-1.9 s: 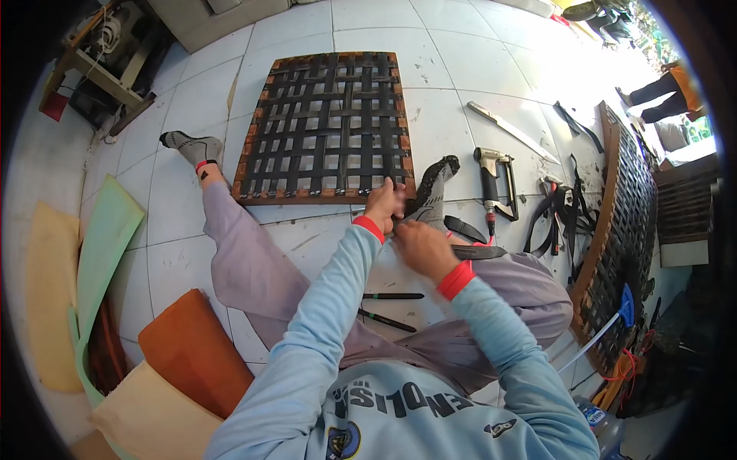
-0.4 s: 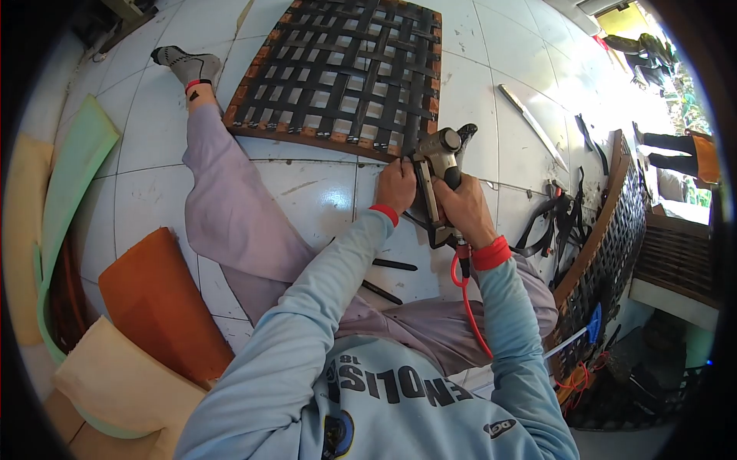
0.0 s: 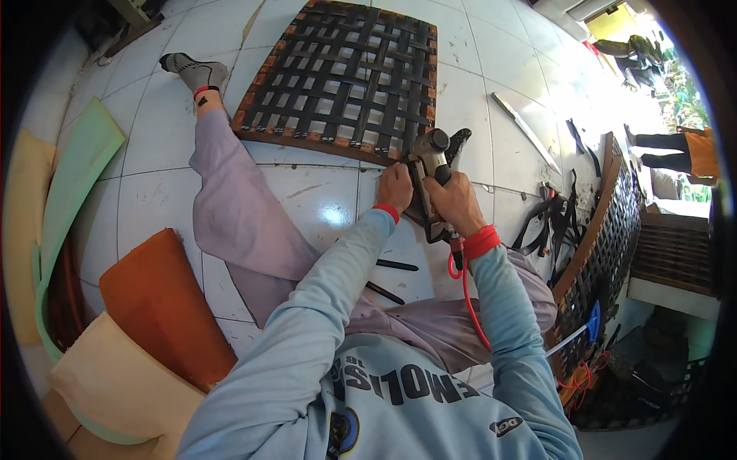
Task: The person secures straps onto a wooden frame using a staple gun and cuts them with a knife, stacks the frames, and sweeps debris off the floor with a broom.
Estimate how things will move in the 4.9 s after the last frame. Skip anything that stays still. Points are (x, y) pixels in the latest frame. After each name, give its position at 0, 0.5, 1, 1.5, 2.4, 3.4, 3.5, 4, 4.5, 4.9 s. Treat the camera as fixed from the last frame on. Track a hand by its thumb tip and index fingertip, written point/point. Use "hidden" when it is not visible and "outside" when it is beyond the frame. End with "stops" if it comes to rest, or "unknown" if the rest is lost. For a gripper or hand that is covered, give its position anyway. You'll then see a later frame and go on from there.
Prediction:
pneumatic staple gun: (433, 178) (427, 177) (513, 155) (511, 170) stops
long steel knife: (525, 131) (525, 131) (525, 131) (527, 128) (432, 70) (369, 143) (371, 144) (370, 151) (365, 156) (345, 149)
long black rubber strap: (416, 219) (415, 216) (438, 210) (438, 210) (438, 210) (408, 188) (406, 187) (401, 188) (403, 194) (416, 220)
red air hose: (468, 299) (468, 303) (474, 300) (494, 198) stops
left hand: (400, 165)/(405, 173) (398, 162)/(404, 173) (362, 121)/(323, 103) (340, 126)/(314, 103) (334, 122)/(280, 128) (354, 154)/(342, 168) (353, 155)/(343, 167) (349, 161)/(342, 171) (350, 166)/(344, 175) (397, 189)/(388, 199)
right hand: (433, 183)/(436, 191) (426, 180)/(433, 184) (515, 171)/(520, 160) (511, 107)/(522, 104) (440, 110)/(449, 104) (427, 173)/(409, 142) (431, 174)/(412, 145) (439, 184)/(418, 154) (432, 192)/(413, 161) (409, 194)/(392, 162)

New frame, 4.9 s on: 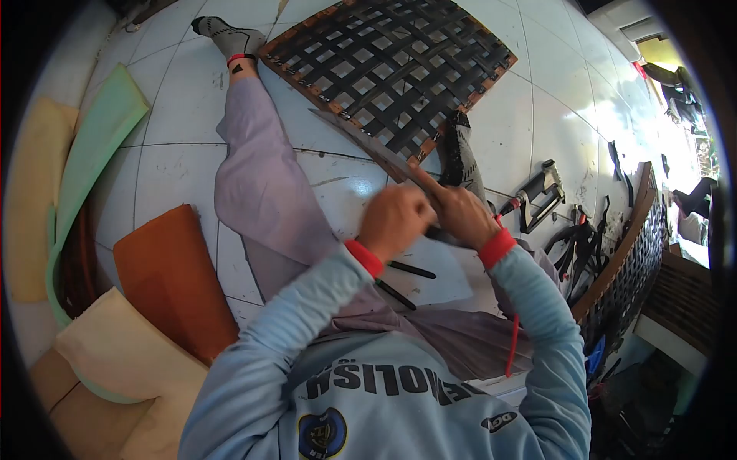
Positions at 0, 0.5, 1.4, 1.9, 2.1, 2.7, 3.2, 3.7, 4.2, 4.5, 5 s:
long steel knife: (374, 147) (410, 57) (378, 150) (379, 151) (379, 151) (417, 175) (398, 209) (310, 151) stops
long black rubber strap: (440, 235) (445, 247) (507, 206) (507, 206) (507, 206) (507, 206) (507, 206) (479, 202) (522, 190) (552, 182) (552, 182)
left hand: (425, 200)/(414, 209) (401, 205)/(388, 211) (383, 115)/(357, 71) unknown
right hand: (436, 205)/(424, 169) (426, 130)/(436, 98) (429, 184)/(426, 169) (428, 183)/(427, 170) (428, 184)/(429, 172) (477, 227)/(483, 220) (446, 263)/(448, 245) (513, 235)/(545, 217) (586, 290)/(589, 287) (544, 242)/(552, 231) (462, 292)/(466, 279)

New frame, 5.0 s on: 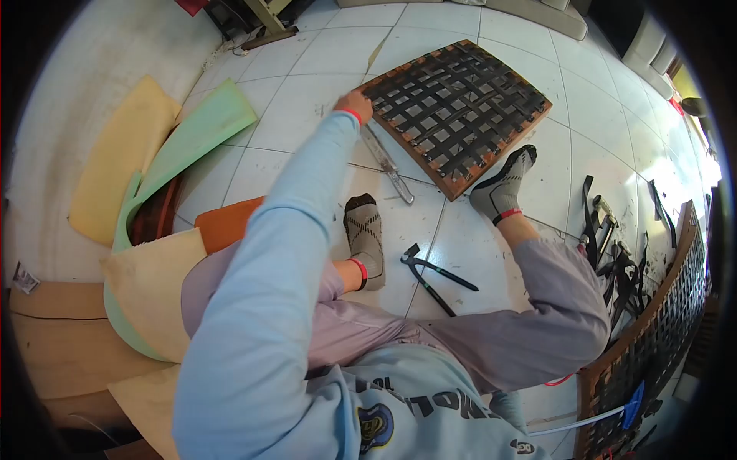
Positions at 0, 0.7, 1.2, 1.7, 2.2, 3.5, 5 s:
small square wooden frame with woven black straps: (456, 110) (456, 110) (456, 110) (456, 110) (456, 110) (456, 110) (422, 102)
long steel knife: (386, 163) (386, 163) (386, 163) (369, 152) (387, 127) (329, 128) (270, 153)
left hand: (371, 100)/(361, 99) (377, 116)/(368, 123) (367, 131)/(364, 138) (293, 130)/(296, 136) (364, 129)/(362, 135) (341, 206)/(350, 203) (387, 143)/(386, 118)
right hand: (501, 307)/(507, 297) (525, 374)/(527, 364) (418, 227)/(424, 214) (406, 173)/(399, 153) (422, 136)/(409, 121) (351, 153)/(346, 135) (439, 135)/(453, 135)

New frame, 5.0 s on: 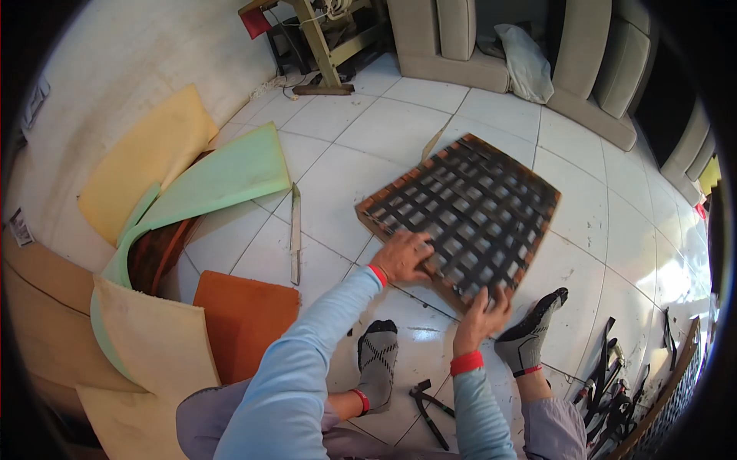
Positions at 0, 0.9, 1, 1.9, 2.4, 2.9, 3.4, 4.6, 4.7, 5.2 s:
small square wooden frame with woven black straps: (466, 216) (371, 130) stops
pneumatic staple gun: (608, 366) (608, 366) (608, 366) (608, 366) (608, 366) outside outside stops
bunch of black rubber straps: (610, 408) (610, 408) (610, 408) (610, 408) (610, 408) (610, 408) (601, 452) hidden hidden hidden
left hand: (426, 277)/(431, 250) (324, 297)/(335, 275) (352, 289)/(365, 266) (568, 384)/(582, 355) (588, 379)/(579, 371) (566, 429)/(556, 413) (591, 451)/(582, 441) unknown
right hand: (485, 291)/(498, 288) outside outside outside outside unknown

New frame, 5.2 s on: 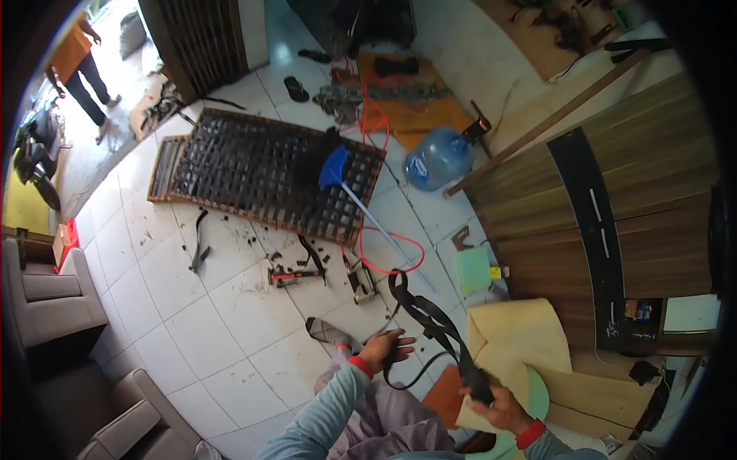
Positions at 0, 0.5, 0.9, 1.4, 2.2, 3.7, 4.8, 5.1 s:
bunch of black rubber straps: (435, 328) (610, 406) hidden (599, 281) (549, 52) hidden hidden hidden
blue broom with black bristles: (335, 170) (335, 170) (335, 170) (335, 170) (335, 170) (335, 170) (351, 178) (412, 220)
left hand: (399, 331)/(405, 331) (531, 386)/(545, 348) (541, 332)/(520, 305) (345, 388)/(329, 373) (361, 365)/(345, 371) (366, 322)/(357, 331) (374, 304)/(366, 311) (376, 302)/(369, 310)

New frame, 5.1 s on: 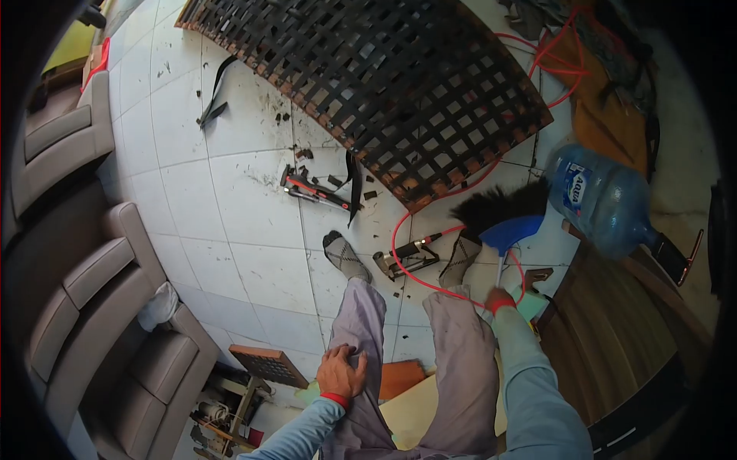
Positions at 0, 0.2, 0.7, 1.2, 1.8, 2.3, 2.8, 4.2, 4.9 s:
long curved wooden frame with woven black straps: (386, 75) (386, 75) (348, 58) hidden hidden hidden (52, 353) outside outside
left hand: (364, 356)/(352, 351) (362, 355)/(351, 349) (347, 359)/(337, 351) (279, 394)/(279, 380) (291, 428)/(300, 426) (175, 421)/(174, 407) (259, 439)/(271, 436) outside outside
right hand: (486, 301)/(492, 296) (470, 205)/(456, 204) (491, 205)/(454, 192) unknown

